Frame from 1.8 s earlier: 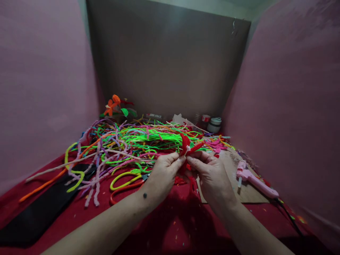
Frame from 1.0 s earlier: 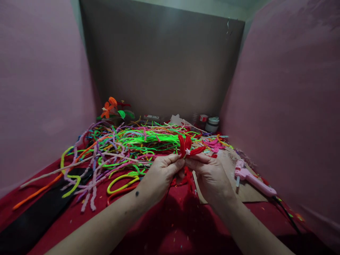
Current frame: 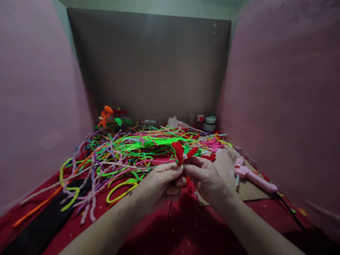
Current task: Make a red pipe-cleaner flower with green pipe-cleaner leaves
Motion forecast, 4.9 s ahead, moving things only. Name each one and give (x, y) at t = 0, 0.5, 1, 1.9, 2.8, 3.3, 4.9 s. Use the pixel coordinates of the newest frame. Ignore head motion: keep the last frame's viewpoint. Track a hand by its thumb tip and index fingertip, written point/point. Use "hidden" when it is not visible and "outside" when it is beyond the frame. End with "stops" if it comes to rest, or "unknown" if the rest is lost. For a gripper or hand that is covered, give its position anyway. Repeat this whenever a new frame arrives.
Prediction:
red pipe-cleaner flower on wire stem: (182, 156) (183, 155) (171, 147) (169, 148) (175, 150) (171, 148) (152, 137)
red pipe-cleaner petal: hidden hidden hidden (212, 163) (195, 159) (190, 156) (166, 144)
left hand: (183, 168)/(182, 176) (182, 165)/(184, 177) (172, 156)/(172, 169) (170, 155)/(171, 165) (174, 160)/(178, 172) (171, 156)/(174, 166) (155, 144)/(156, 151)
right hand: (184, 167)/(182, 163) (184, 167)/(183, 168) (201, 151)/(196, 146) (220, 155)/(218, 157) (221, 164)/(218, 152) (253, 179)/(248, 171) unknown

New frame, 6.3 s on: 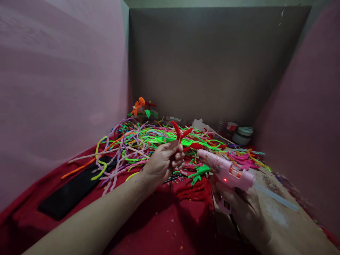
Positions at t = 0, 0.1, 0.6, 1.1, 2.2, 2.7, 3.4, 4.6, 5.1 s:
red pipe-cleaner flower on wire stem: (180, 135) (180, 135) (181, 135) (180, 136) (180, 135) (181, 135) (180, 134) (186, 138) (188, 141)
red pipe-cleaner petal: (193, 147) (194, 147) (194, 147) (194, 147) (194, 147) (194, 146) (194, 146) (203, 150) (208, 153)
pink hot glue gun: (227, 172) (228, 172) (227, 172) (229, 173) (229, 173) (231, 173) (229, 174) (298, 215) (328, 232)
left hand: (181, 141)/(181, 151) (181, 141)/(181, 151) (181, 141)/(182, 152) (181, 141)/(182, 152) (181, 141)/(182, 152) (181, 142)/(182, 152) (181, 142)/(182, 151) (186, 148)/(188, 156) (188, 149)/(190, 160)
right hand: (217, 183)/(215, 189) (217, 183)/(215, 189) (216, 182)/(213, 184) (219, 184)/(216, 192) (218, 184)/(219, 192) (218, 184)/(217, 191) (217, 186)/(217, 193) (276, 208)/(268, 204) (197, 160)/(190, 160)

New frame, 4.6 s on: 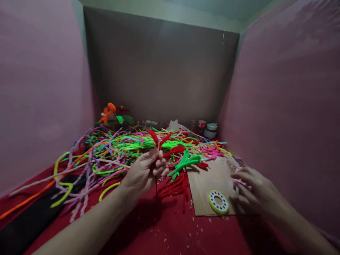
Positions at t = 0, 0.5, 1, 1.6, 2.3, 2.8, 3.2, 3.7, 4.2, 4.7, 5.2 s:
red pipe-cleaner flower on wire stem: (158, 142) (160, 144) (162, 144) (166, 148) (171, 150) (171, 152) (164, 144) (165, 146) (166, 146) (173, 153) (174, 154)
red pipe-cleaner petal: (174, 150) (178, 152) (184, 144) (176, 143) (176, 144) hidden hidden hidden hidden hidden hidden
red pipe-cleaner petal: (202, 166) (202, 166) (202, 166) (202, 166) (202, 166) (202, 166) (202, 166) (207, 156) (209, 150) (188, 162) (183, 156)
pink hot glue gun: (242, 184) (250, 189) stops
left hand: (160, 151)/(161, 158) (161, 152)/(163, 161) (164, 150)/(167, 161) (168, 156)/(169, 169) (169, 159)/(175, 167) (170, 161)/(175, 174) (163, 153)/(162, 166) (164, 153)/(163, 165) (163, 152)/(163, 166) (174, 165)/(172, 176) (175, 166)/(175, 178)
right hand: (231, 184)/(227, 182) (168, 160)/(163, 161) (175, 153)/(174, 155) (170, 156)/(172, 158) (171, 162)/(172, 158) (172, 163)/(172, 164) (188, 155)/(185, 153) (204, 163)/(203, 165) (214, 153)/(215, 153) (194, 159)/(194, 158) (187, 167)/(178, 160)

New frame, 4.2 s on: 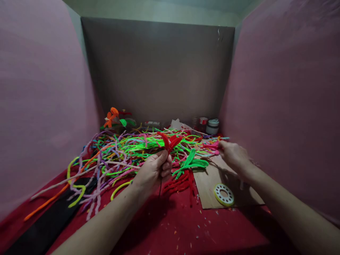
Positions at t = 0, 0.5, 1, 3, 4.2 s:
red pipe-cleaner flower on wire stem: (169, 144) (176, 150) (178, 151) (152, 137) (154, 139)
red pipe-cleaner petal: (212, 146) (191, 158) (187, 152) (160, 140) (162, 143)
pink hot glue gun: (252, 179) (252, 179) (252, 179) (191, 154) (189, 155)
left hand: (167, 150)/(168, 163) (178, 161)/(177, 172) (179, 162)/(180, 174) (156, 144)/(157, 152) (158, 147)/(159, 154)
right hand: (217, 148)/(218, 149) (197, 155)/(197, 153) (191, 162)/(182, 157) (185, 164)/(185, 164) (186, 164)/(187, 169)

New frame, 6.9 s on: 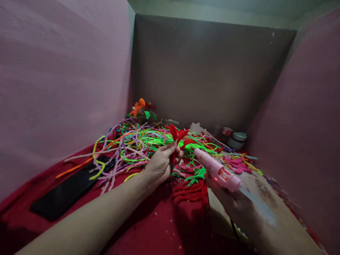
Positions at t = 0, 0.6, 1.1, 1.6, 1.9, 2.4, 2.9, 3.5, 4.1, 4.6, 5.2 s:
red pipe-cleaner flower on wire stem: (177, 136) (183, 138) (190, 144) (193, 145) (196, 147) (198, 149) (199, 149) (201, 159) (208, 175) (205, 160) (190, 140)
red pipe-cleaner petal: (187, 142) (192, 145) (205, 152) (215, 152) (211, 151) (210, 150) (210, 150) hidden hidden hidden hidden
pink hot glue gun: (218, 172) (280, 207) (294, 220) stops
yellow tape roll with white core: (240, 227) (240, 227) (240, 227) hidden hidden hidden hidden hidden hidden hidden (245, 222)
left hand: (179, 144)/(179, 151) (184, 146)/(183, 154) (190, 151)/(191, 163) (192, 154)/(195, 166) (197, 157)/(193, 169) (196, 158)/(193, 173) (198, 159)/(203, 170) (200, 169)/(207, 180) (207, 187)/(202, 194) (203, 170)/(194, 185) (190, 152)/(189, 160)
right hand: (212, 181)/(203, 172) (291, 217)/(283, 200) (210, 174)/(203, 169) (203, 161)/(201, 158) (199, 160)/(195, 156) (198, 159)/(196, 157) (197, 161)/(195, 155) (203, 169)/(205, 181) (211, 180)/(207, 178) (210, 173)/(205, 165) (239, 227)/(230, 196)

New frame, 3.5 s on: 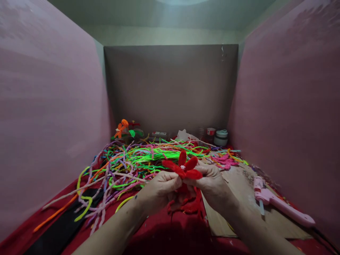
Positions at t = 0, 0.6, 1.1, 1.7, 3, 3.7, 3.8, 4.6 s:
red pipe-cleaner flower on wire stem: (183, 169) (190, 183) (185, 170) (171, 153) stops
yellow tape roll with white core: hidden hidden hidden (237, 216) (186, 182) (195, 176) (194, 176) (201, 180)
left hand: (183, 179)/(192, 188) (190, 195)/(189, 203) (183, 180)/(179, 196) (173, 164)/(174, 172) (174, 164)/(178, 172) (171, 162)/(180, 165) (171, 162)/(178, 167) (173, 164)/(177, 173)
right hand: (184, 178)/(188, 189) (192, 188)/(190, 186) (190, 181)/(185, 174) (232, 223)/(220, 196) (193, 183)/(185, 170) (208, 184)/(191, 168) (208, 184)/(191, 167) (207, 170)/(191, 170)

